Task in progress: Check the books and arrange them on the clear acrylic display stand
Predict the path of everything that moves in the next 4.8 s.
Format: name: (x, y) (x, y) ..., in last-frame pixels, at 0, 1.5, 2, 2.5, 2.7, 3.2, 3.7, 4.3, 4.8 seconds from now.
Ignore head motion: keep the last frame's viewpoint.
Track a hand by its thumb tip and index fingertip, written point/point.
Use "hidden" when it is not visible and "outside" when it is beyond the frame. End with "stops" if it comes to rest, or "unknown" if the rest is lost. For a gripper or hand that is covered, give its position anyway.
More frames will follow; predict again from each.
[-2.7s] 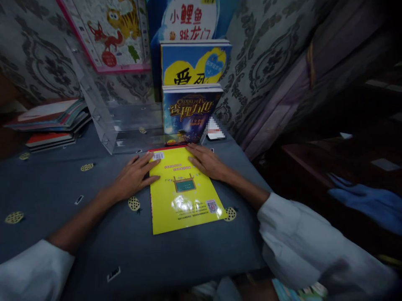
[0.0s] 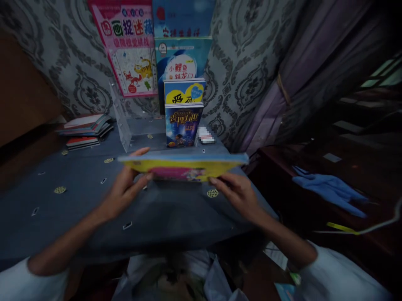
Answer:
yellow math workbook: (181, 167) (172, 187) (173, 186) (171, 182) (173, 179) (160, 175) (148, 169) (146, 165) (146, 165)
left hand: (152, 174)/(150, 151) (155, 163)/(154, 155) (161, 168)/(160, 156) (192, 197)/(199, 180) (194, 218)/(207, 198) (181, 208)/(182, 213) (165, 191)/(159, 192) (162, 180)/(166, 175) (159, 178)/(165, 175)
right hand: (211, 179)/(205, 184) (171, 164)/(169, 156) (183, 156)/(178, 151) (181, 154)/(176, 151) (180, 156)/(176, 151) (184, 157)/(180, 156) (179, 168)/(175, 170) (177, 171)/(173, 174) (181, 165)/(174, 163)

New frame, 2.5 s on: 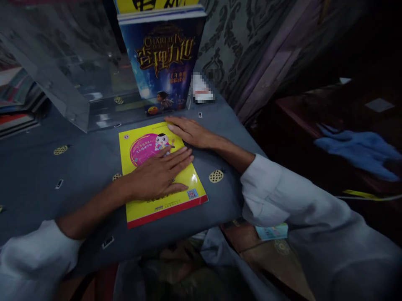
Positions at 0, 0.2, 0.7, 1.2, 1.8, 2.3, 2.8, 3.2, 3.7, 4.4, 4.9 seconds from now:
yellow math workbook: (158, 170) (159, 166) (139, 166) (119, 161) (114, 155) (113, 156) (116, 155) (117, 185) (123, 178) (117, 183) (121, 182)
left hand: (189, 189)/(195, 160) (194, 217)/(208, 188) (176, 218)/(177, 217) (151, 186)/(143, 188) (144, 171)/(149, 160) (139, 170)/(148, 161) (98, 149)/(98, 138) (92, 192)/(86, 188) (148, 215)/(160, 195) (138, 225)/(153, 222) (106, 182)/(98, 163)
right hand: (166, 127)/(159, 120) (165, 129)/(159, 122) (171, 131)/(166, 129) (165, 151)/(160, 152) (164, 156)/(159, 160) (168, 147)/(157, 145) (160, 166)/(157, 165) (161, 153)/(154, 156) (140, 143)/(138, 138) (150, 206)/(143, 171) (156, 232)/(145, 173)

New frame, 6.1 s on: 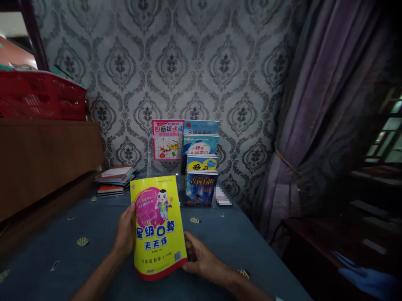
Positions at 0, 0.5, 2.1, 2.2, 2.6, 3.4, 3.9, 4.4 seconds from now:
yellow math workbook: (158, 227) (167, 230) (166, 124) (167, 123) (168, 121) (167, 136) stops
left hand: (141, 202)/(145, 206) (147, 208)/(154, 212) (157, 125)/(157, 124) (157, 126)/(157, 123) (159, 126)/(157, 119) (159, 138)/(158, 135) (160, 137)/(159, 134) (160, 134)/(161, 135)

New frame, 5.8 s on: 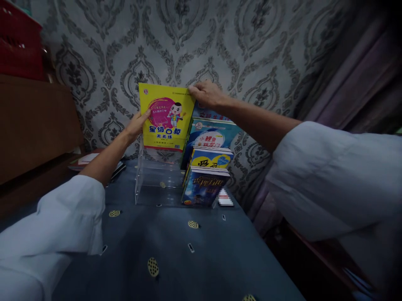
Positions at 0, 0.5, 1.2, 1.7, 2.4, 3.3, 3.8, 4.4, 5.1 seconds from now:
reddish-brown book with pale text panel: (88, 159) (88, 159) (97, 159) (99, 160) (101, 222) (122, 270) (184, 285) (180, 282) (178, 274)
left hand: (151, 108)/(155, 111) (151, 106)/(153, 110) (115, 171)/(109, 162) (99, 172)/(106, 166) (118, 241)/(119, 240) (124, 243)/(119, 222) (176, 247)/(176, 222) (176, 243)/(173, 222) (175, 242)/(171, 221)
right hand: (189, 87)/(193, 101) (188, 85)/(191, 96) (167, 238)/(159, 238) (169, 237)/(162, 240) (168, 239)/(163, 242) (171, 240)/(164, 240) (170, 243)/(163, 222) (188, 242)/(186, 221) (193, 238)/(190, 221)

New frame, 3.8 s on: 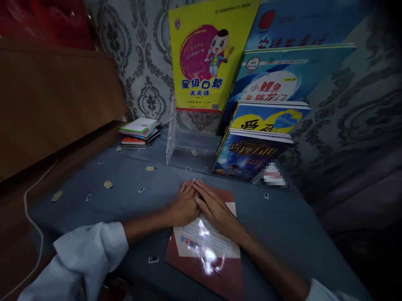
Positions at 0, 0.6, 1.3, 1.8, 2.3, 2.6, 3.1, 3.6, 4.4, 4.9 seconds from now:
reddish-brown book with pale text panel: (206, 237) (204, 233) (204, 229) stops
left hand: (202, 207)/(205, 187) (203, 203)/(201, 186) (201, 202)/(200, 186) (202, 203)/(200, 186) (202, 203)/(200, 185) (202, 202)/(199, 185) (203, 203)/(203, 188) (203, 203)/(207, 191) (208, 209)/(215, 197) (210, 209)/(215, 196)
right hand: (196, 201)/(191, 183) (215, 206)/(216, 189) (221, 204)/(221, 189) (225, 205)/(222, 194) (226, 204)/(220, 197) (226, 204)/(221, 196) (228, 204)/(220, 197) (227, 204)/(220, 197) (225, 208)/(219, 198) (229, 212)/(224, 204)

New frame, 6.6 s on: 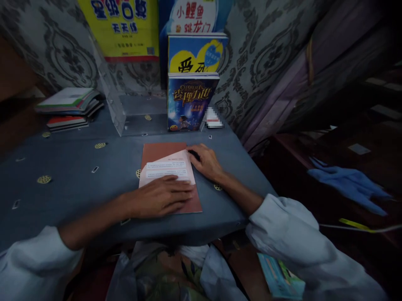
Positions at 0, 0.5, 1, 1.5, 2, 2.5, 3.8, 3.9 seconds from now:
reddish-brown book with pale text panel: (168, 176) (169, 176) (168, 176) (166, 177) (166, 176) (166, 178) (163, 166) (163, 167)
left hand: (182, 202)/(194, 196) (145, 151)/(150, 145) (144, 151)/(151, 145) (146, 152)/(152, 146) (147, 153)/(151, 145) (175, 161)/(180, 151) (153, 149)/(158, 142) (154, 150)/(158, 143)
right hand: (189, 154)/(183, 152) (168, 157)/(163, 154) (143, 183)/(137, 176) (143, 221)/(132, 209) (167, 218)/(157, 199) (180, 213)/(168, 199) (176, 196)/(163, 186) (176, 195)/(164, 184)

